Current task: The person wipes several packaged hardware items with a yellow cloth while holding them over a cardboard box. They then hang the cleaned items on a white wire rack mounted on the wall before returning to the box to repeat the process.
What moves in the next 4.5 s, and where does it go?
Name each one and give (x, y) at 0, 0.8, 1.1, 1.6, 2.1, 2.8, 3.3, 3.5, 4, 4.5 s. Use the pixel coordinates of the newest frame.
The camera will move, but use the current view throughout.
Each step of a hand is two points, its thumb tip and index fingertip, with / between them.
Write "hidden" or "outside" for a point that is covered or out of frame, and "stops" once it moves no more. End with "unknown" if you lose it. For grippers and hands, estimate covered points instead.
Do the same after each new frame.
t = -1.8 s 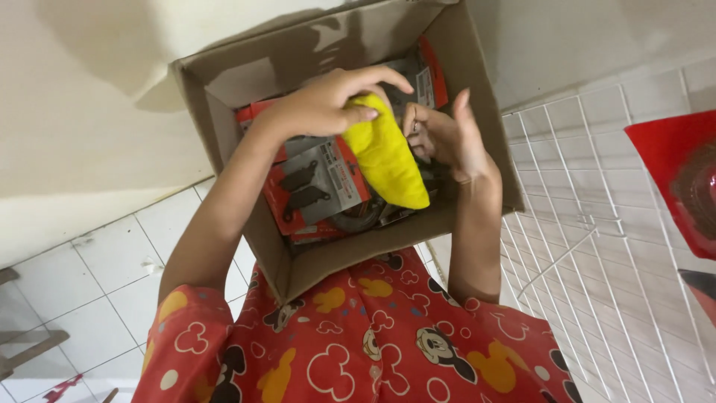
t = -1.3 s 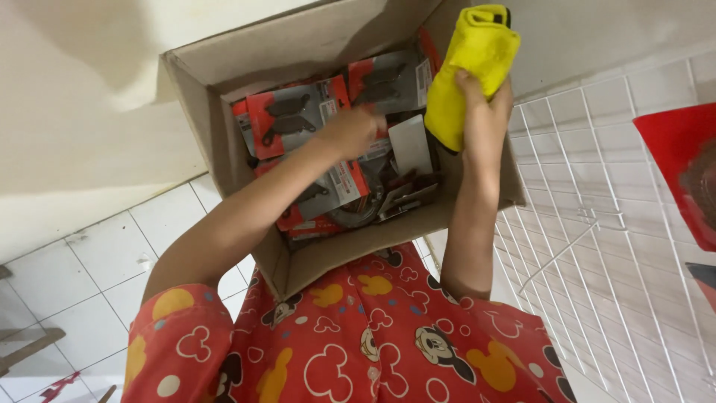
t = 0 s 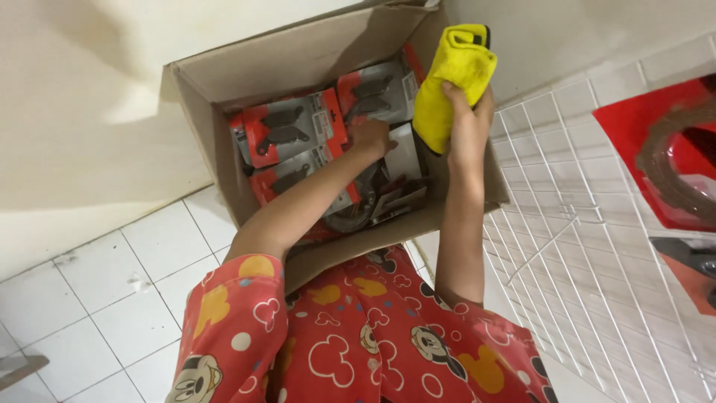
yellow cloth with black trim: (453, 85) (380, 159) (371, 160) (314, 172) (303, 187) (371, 160) (313, 182) (317, 197) (301, 189) (324, 188)
gray blister pack of springs with white back: (403, 153) (330, 172) (322, 188) (319, 173) (306, 171) (308, 175) (310, 179) (294, 179) (302, 168) (307, 181)
left hand: (393, 145)/(381, 139) (313, 115)/(316, 128) (288, 131)/(325, 116) (257, 143)/(303, 125) (257, 148)/(288, 137) (238, 144)/(288, 126) (259, 142)/(317, 132) (237, 142)/(292, 127) (249, 148)/(291, 141) (259, 155)/(299, 145)
right hand: (451, 88)/(464, 72) (374, 150)/(376, 151) (360, 151)/(367, 147) (315, 180)/(322, 147) (301, 188)/(302, 167) (377, 163)/(367, 129) (321, 205)/(321, 173) (329, 212)/(320, 188) (299, 210)/(289, 175) (307, 189)/(305, 170)

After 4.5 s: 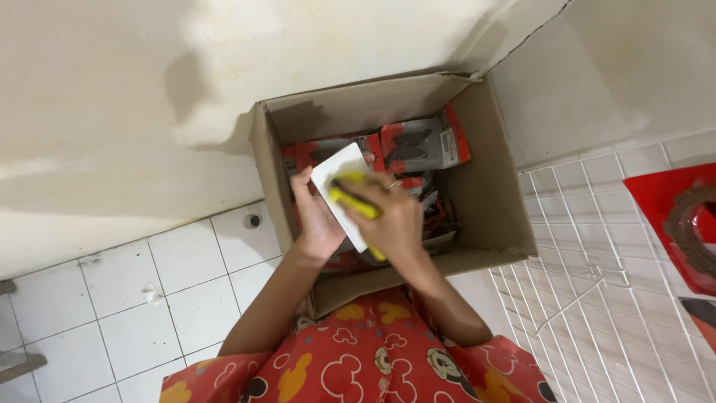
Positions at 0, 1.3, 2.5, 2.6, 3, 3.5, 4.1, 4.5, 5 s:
yellow cloth with black trim: (358, 204) (366, 182) (386, 235) (397, 225) (406, 225) (462, 205) (466, 197) (414, 184) (428, 169)
gray blister pack of springs with white back: (347, 194) (353, 208) (334, 186) (332, 187) (338, 185) (394, 202) (380, 180) (395, 198) (395, 200)
left hand: (308, 165)/(342, 161) (319, 163)/(351, 161) (270, 169)/(309, 139) (270, 177)/(324, 141) (276, 168)/(336, 144) (354, 192)/(399, 155) (371, 217)/(373, 133) (395, 220)/(393, 148) (399, 229)/(398, 156)
right hand: (342, 203)/(344, 185) (352, 174)/(354, 156) (374, 231)/(374, 211) (384, 213)/(386, 194) (397, 222)/(407, 213) (449, 201)/(461, 211) (462, 189)/(488, 165) (404, 181)/(409, 162) (417, 161)/(425, 144)

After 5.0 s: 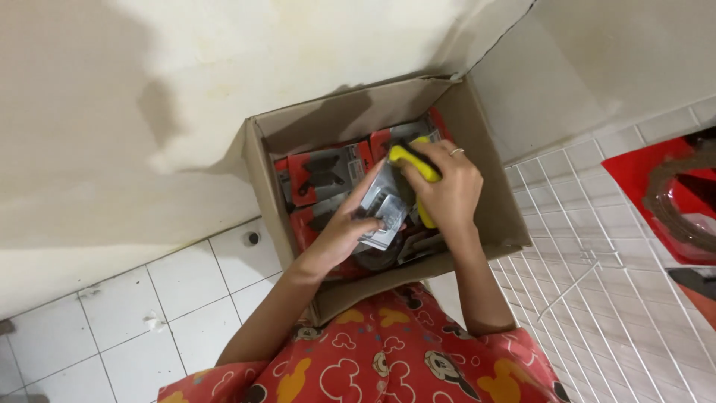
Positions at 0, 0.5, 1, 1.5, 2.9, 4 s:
yellow cloth with black trim: (416, 171) (376, 193) (382, 219) (365, 218) (407, 219) (360, 230)
gray blister pack of springs with white back: (386, 204) (374, 193) (351, 172) (361, 174) stops
left hand: (392, 232)/(386, 160) (333, 182)/(363, 166) (336, 169)/(329, 139) (338, 171)/(338, 145) (327, 167)/(349, 165) (344, 163)/(350, 147)
right hand: (405, 164)/(412, 147) (368, 198)/(377, 185) (377, 226)/(376, 210) (356, 225)/(357, 209) (408, 195)/(406, 180) (353, 240)/(347, 226)

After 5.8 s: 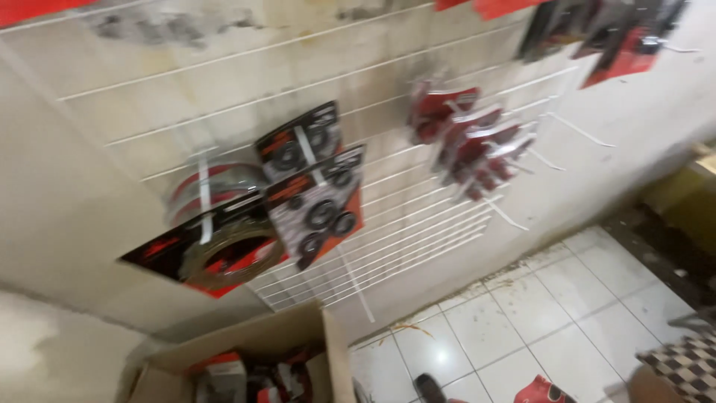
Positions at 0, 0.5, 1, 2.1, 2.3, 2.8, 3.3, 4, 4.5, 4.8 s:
gray blister pack of springs with white back: hidden hidden (546, 338) (713, 115) (692, 122) (666, 124) (674, 122) (662, 114) (590, 79) (562, 73)

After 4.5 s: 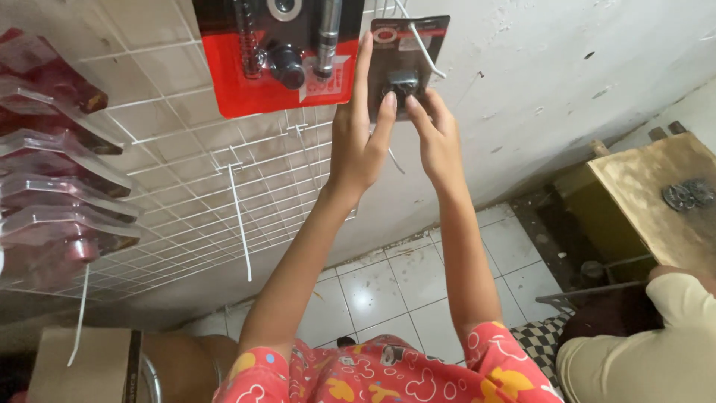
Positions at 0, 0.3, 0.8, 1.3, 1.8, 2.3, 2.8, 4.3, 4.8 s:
gray blister pack of springs with white back: (403, 69) (392, 56) (390, 72) (390, 72) hidden hidden hidden hidden hidden
left hand: (388, 103)/(368, 43) (383, 99)/(361, 45) (381, 141)/(374, 99) (270, 338)/(258, 366) outside outside outside outside outside
right hand: (413, 105)/(406, 90) (402, 81)/(395, 68) (459, 125)/(487, 88) (398, 295)/(398, 315) outside outside outside outside outside

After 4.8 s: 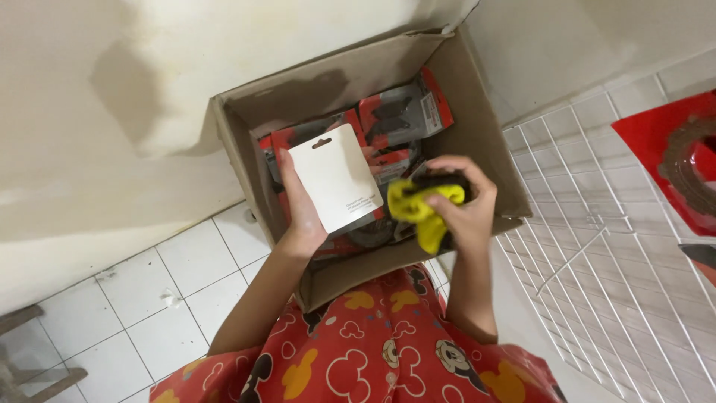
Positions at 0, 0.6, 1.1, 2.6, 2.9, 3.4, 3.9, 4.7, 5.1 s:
yellow cloth with black trim: (426, 208) (346, 205) (363, 197) (340, 179) (345, 174) (355, 171) (342, 179) (363, 219) (371, 229)
white-backed pack with slotted hang hole: (336, 178) (334, 182) (338, 188) (335, 181) (336, 181) (336, 184) (320, 181) (324, 172) (326, 173)
left hand: (283, 150)/(321, 138) (287, 147)/(339, 140) (302, 150)/(339, 150) (291, 142)/(346, 137) (296, 150)/(355, 137) (298, 154)/(352, 140) (296, 148)/(350, 141) (262, 147)/(320, 128) (261, 147)/(319, 127)
right hand: (413, 204)/(426, 170) (336, 213)/(332, 205) (357, 193)/(350, 168) (337, 186)/(331, 153) (327, 176)/(327, 140) (332, 162)/(331, 126) (318, 167)/(323, 131) (349, 211)/(347, 184) (352, 216)/(356, 197)

